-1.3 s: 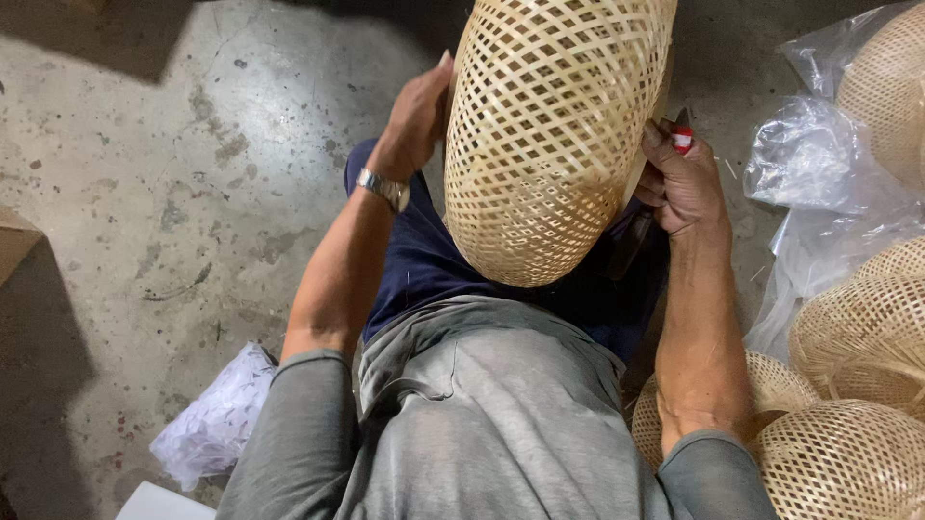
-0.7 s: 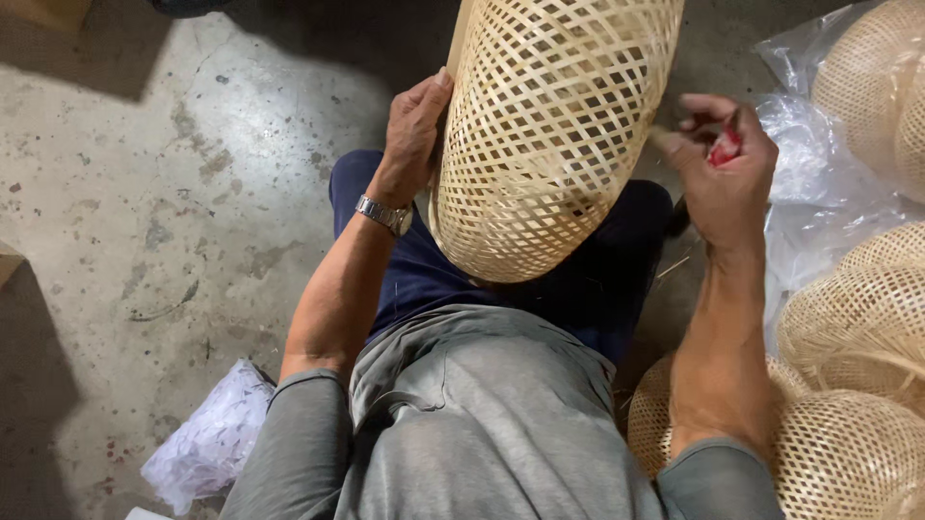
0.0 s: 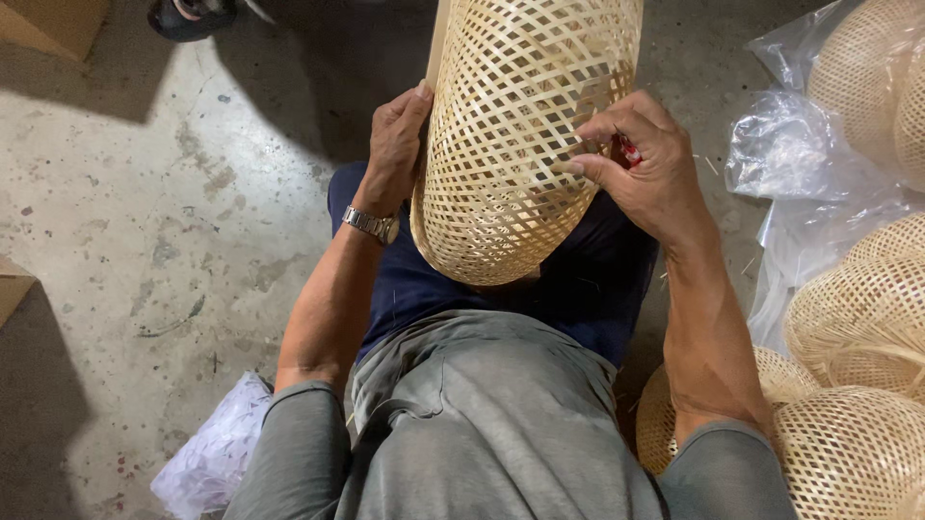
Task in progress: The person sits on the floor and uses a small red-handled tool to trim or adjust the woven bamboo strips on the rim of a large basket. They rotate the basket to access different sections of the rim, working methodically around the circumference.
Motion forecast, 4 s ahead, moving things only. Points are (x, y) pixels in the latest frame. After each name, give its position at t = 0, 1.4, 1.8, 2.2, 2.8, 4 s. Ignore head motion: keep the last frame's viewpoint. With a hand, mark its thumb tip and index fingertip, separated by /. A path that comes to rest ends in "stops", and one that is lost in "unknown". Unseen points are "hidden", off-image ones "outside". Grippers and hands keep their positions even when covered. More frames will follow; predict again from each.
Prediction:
woven bamboo basket: (526, 127) (532, 137) (531, 145) (517, 143) (525, 144) (514, 143)
knife with red band and dark handle: (627, 150) (623, 210) (644, 199) (620, 237) (630, 206) (708, 171)
left hand: (422, 89)/(449, 94) (430, 116)/(451, 109) (424, 91)/(440, 72) (408, 85)/(424, 71) (411, 91)/(432, 71) (415, 79)/(437, 63)
right hand: (568, 162)/(580, 138) (632, 109)/(624, 120) (660, 109)/(635, 138) (616, 155)/(610, 164) (625, 116)/(620, 120) (558, 181)/(540, 116)

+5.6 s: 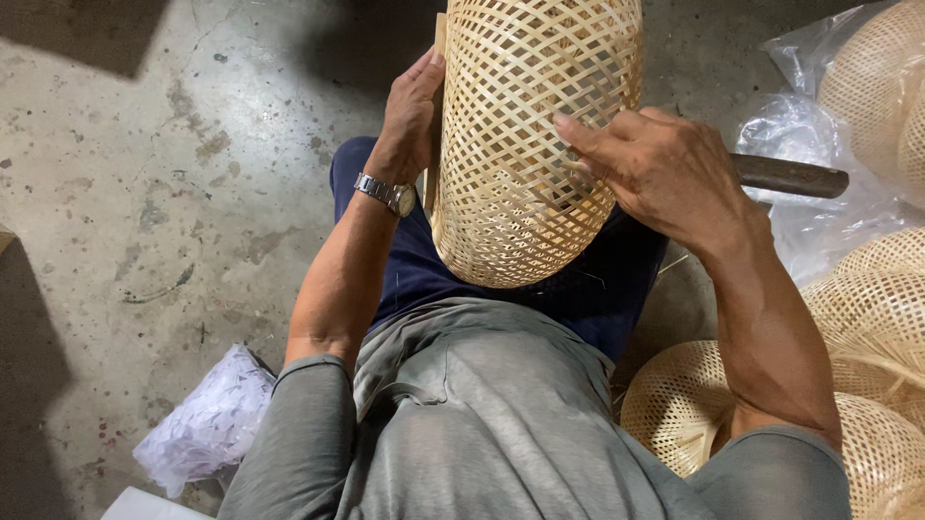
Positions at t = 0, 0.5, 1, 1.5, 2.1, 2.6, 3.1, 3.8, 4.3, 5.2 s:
knife with red band and dark handle: (743, 169) (782, 172) (765, 160) (746, 166) (775, 156) (765, 146) (841, 194) (759, 200) (750, 208) (749, 166)
right hand: (580, 172)/(559, 124) (614, 147)/(601, 107) (588, 173)/(577, 96) (590, 179)/(559, 140) (600, 157)/(586, 93) (587, 174)/(561, 126) (695, 71)/(711, 15) (582, 170)/(584, 84) (606, 126)/(597, 85) (573, 177)/(544, 130)

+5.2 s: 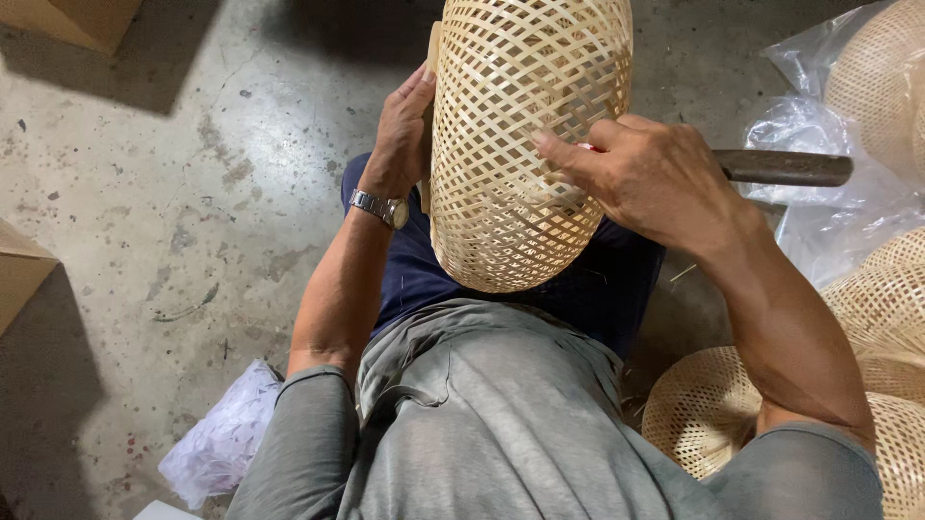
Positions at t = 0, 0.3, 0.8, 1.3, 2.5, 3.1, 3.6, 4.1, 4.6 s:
woven bamboo basket: (528, 136) (525, 131) (524, 127) (561, 130) (537, 146) (537, 152) (541, 153) (540, 149) (539, 146)
knife with red band and dark handle: (734, 165) (655, 66) (637, 164) (653, 198) (625, 192) (609, 208) (606, 213) (772, 186) (767, 155)
left hand: (427, 75)/(447, 56) (423, 68)/(446, 50) (419, 33)/(449, 27) (451, 96)/(478, 84) (429, 147)/(444, 125) (429, 166)/(444, 141) (433, 173)/(443, 147) (446, 172)/(452, 145) (448, 169)/(454, 144)
right hand: (566, 185)/(535, 142) (631, 92)/(632, 45) (632, 118)/(609, 136) (670, 88)/(658, 104) (567, 184)/(592, 161) (554, 198)/(577, 174) (556, 201)/(572, 173) (590, 176)/(583, 117) (584, 172)/(565, 101)

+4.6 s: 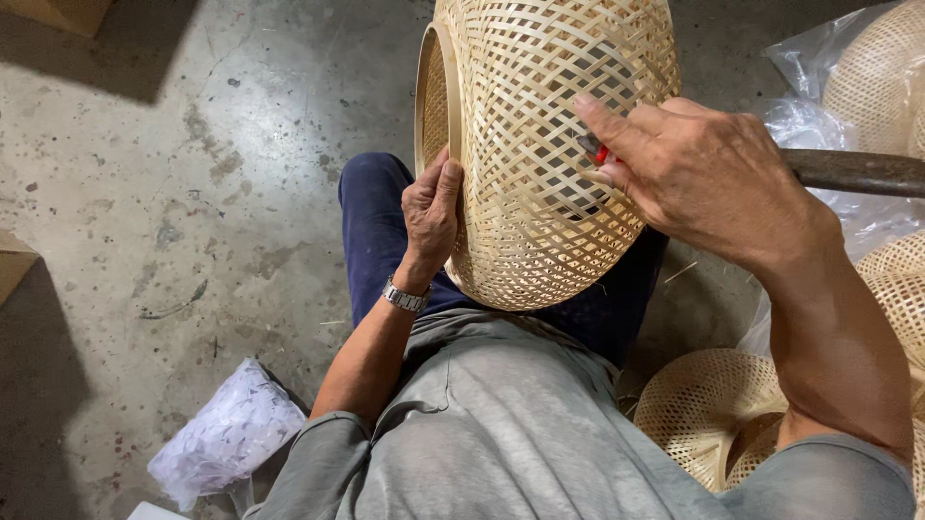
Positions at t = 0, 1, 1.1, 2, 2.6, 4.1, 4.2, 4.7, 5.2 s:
woven bamboo basket: (546, 144) (546, 140) (545, 139) (544, 133) (545, 133) (530, 123) (534, 120) (526, 106) (522, 96)
knife with red band and dark handle: (795, 168) (647, 165) (645, 160) (745, 168) (771, 158) (698, 157) (692, 158) (626, 129) (636, 136)
left hand: (452, 168)/(458, 141) (437, 162)/(447, 134) (436, 162)/(446, 135) (439, 165)/(449, 138) (446, 170)/(454, 141) (403, 88)/(429, 67) (409, 90)/(431, 64) (471, 124)/(457, 79) (506, 144)/(470, 94)
right hand: (598, 177)/(581, 102) (601, 152)/(608, 140) (600, 151)/(609, 134) (600, 146)/(601, 116) (586, 143)/(610, 116) (649, 139)/(650, 128) (635, 142)/(647, 126) (609, 138)/(630, 92) (611, 137)/(661, 78)

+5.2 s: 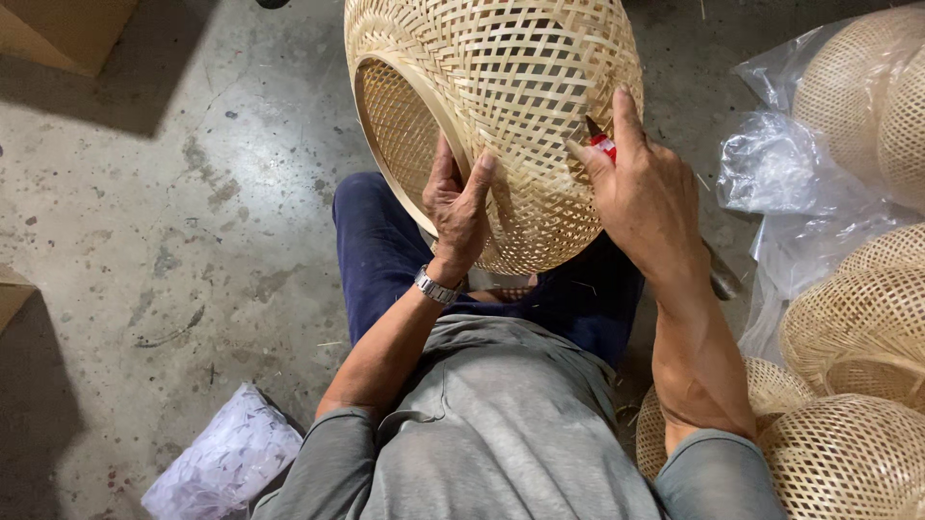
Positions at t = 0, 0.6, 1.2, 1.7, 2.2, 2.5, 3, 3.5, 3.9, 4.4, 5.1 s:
woven bamboo basket: (499, 116) (502, 120) (508, 124) (507, 124) (506, 109) (501, 106) (501, 104) (510, 97) (523, 103) (507, 81) (545, 112)
knife with red band and dark handle: (604, 147) (703, 261) (766, 182) (715, 245) (617, 146) (616, 138) (691, 276) (656, 256) (817, 191) (616, 136) (842, 159)
left hand: (485, 160)/(450, 116) (495, 166)/(458, 122) (498, 164)/(464, 119) (501, 163)/(468, 119) (528, 161)/(478, 110) (537, 164)/(484, 115) (542, 158)/(487, 113) (543, 168)/(491, 120) (549, 156)/(505, 94) (577, 147)/(526, 92) (581, 177)/(558, 102)
right hand: (581, 149)/(622, 93) (594, 157)/(603, 113) (612, 158)/(592, 124) (567, 170)/(570, 126) (596, 151)/(630, 86) (601, 144)/(630, 76) (590, 145)/(610, 95) (523, 212)/(500, 172) (758, 89)/(818, 28) (593, 145)/(634, 72) (635, 157)/(629, 85)

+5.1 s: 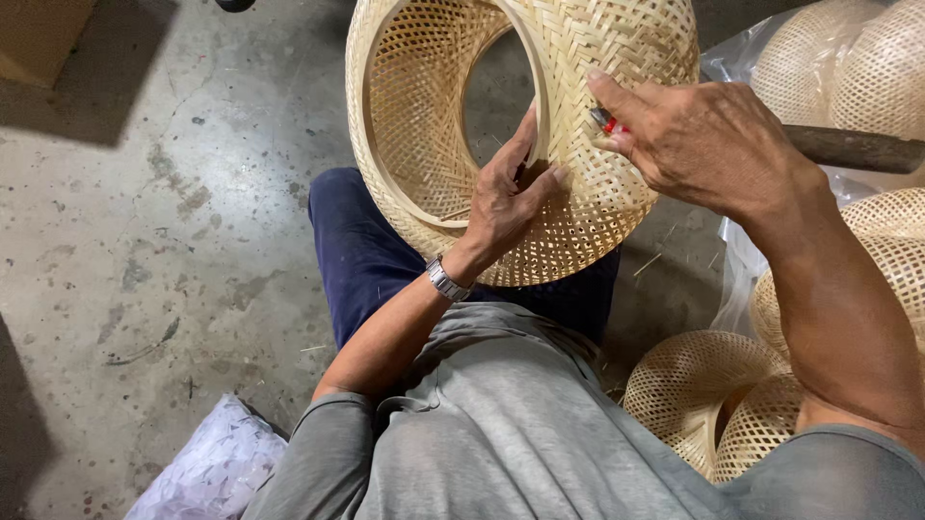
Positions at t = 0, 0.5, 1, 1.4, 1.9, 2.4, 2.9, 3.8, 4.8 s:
woven bamboo basket: (523, 110) (525, 112) (525, 114) (522, 115) (518, 116) (529, 121) (534, 123) (532, 126) (543, 128)
knife with red band and dark handle: (798, 143) (788, 141) (796, 168) (770, 187) (774, 192) (753, 82) (697, 134) (713, 134) (858, 232)
left hand: (560, 172)/(536, 100) (558, 176)/(536, 103) (563, 182)/(538, 109) (566, 176)/(541, 102) (563, 178)/(536, 106) (521, 161)/(514, 110) (489, 136)/(486, 94) (470, 126)/(472, 87) (465, 123)/(471, 85)
right hand: (611, 150)/(602, 82) (606, 124)/(591, 91) (602, 153)/(600, 92) (590, 153)/(596, 97) (612, 109)/(603, 72) (730, 72)/(771, 29) (673, 135)/(692, 77) (686, 132)/(723, 64) (759, 69)/(783, 8)

